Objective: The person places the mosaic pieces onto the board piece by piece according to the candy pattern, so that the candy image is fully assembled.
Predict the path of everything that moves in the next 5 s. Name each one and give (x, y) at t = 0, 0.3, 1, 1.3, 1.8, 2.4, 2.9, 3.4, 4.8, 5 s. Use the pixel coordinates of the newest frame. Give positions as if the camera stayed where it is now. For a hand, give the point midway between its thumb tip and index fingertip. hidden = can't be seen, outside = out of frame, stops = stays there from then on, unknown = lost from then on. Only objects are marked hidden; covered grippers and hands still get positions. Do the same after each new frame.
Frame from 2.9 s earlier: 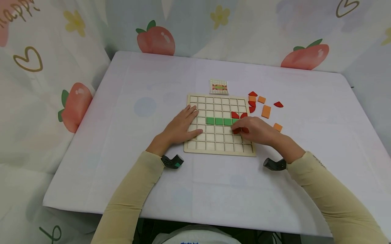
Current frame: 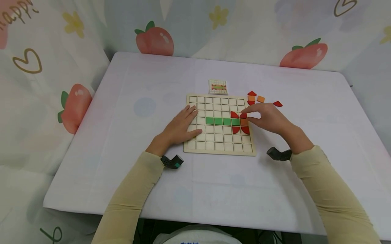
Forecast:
right hand: (251, 118) (255, 114) (262, 111) (264, 111) (266, 112) (267, 114) (268, 115) (268, 117) (265, 116) (263, 114)

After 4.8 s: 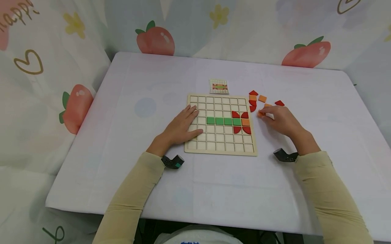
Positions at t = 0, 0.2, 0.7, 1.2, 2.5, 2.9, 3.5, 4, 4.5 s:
orange square tile: (261, 115) (259, 113) (253, 109) (245, 107) (228, 114) stops
right hand: (266, 115) (265, 114) (259, 112) (251, 110) (235, 116) stops

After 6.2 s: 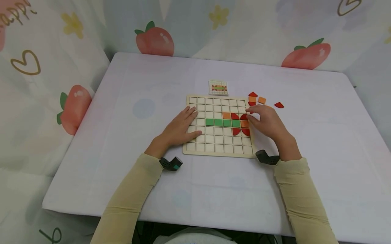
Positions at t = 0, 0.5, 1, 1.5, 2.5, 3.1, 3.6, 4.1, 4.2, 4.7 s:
orange square tile: (278, 129) (278, 129) (278, 129) (277, 127) (276, 127) (276, 126) (275, 125) (267, 122) (268, 123) (261, 122)
right hand: (252, 116) (264, 114) (275, 120) (281, 128) (281, 129) (280, 129) (279, 128) (271, 126) (271, 126) (265, 125)

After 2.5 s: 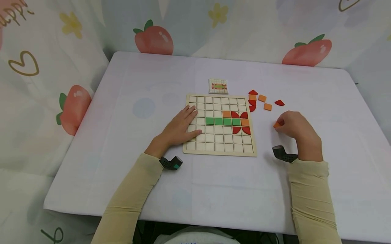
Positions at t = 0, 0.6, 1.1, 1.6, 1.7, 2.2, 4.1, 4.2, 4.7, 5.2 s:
orange square tile: (277, 125) (277, 124) (276, 124) (268, 120) (268, 121) (261, 121) hidden (236, 125) (231, 126) (227, 128)
right hand: (281, 128) (281, 127) (280, 126) (271, 124) (271, 124) (265, 123) unknown

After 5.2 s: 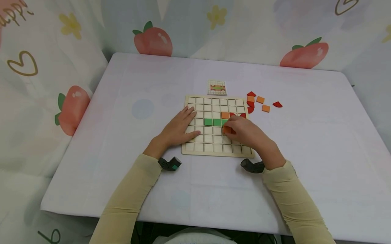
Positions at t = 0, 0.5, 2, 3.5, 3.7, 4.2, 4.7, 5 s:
right hand: (231, 133) (231, 135) (233, 133) (262, 115) (264, 113) (267, 111) stops

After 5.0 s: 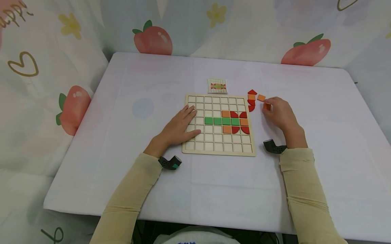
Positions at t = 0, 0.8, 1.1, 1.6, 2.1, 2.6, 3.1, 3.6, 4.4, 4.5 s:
orange square tile: (267, 106) (266, 108) (266, 108) (266, 108) (260, 105) (251, 106) (242, 106) (232, 107) (222, 109) (221, 109)
right hand: (269, 107) (271, 109) (271, 110) (271, 110) (265, 106) (256, 108) (246, 108) (237, 108) (226, 111) (225, 111)

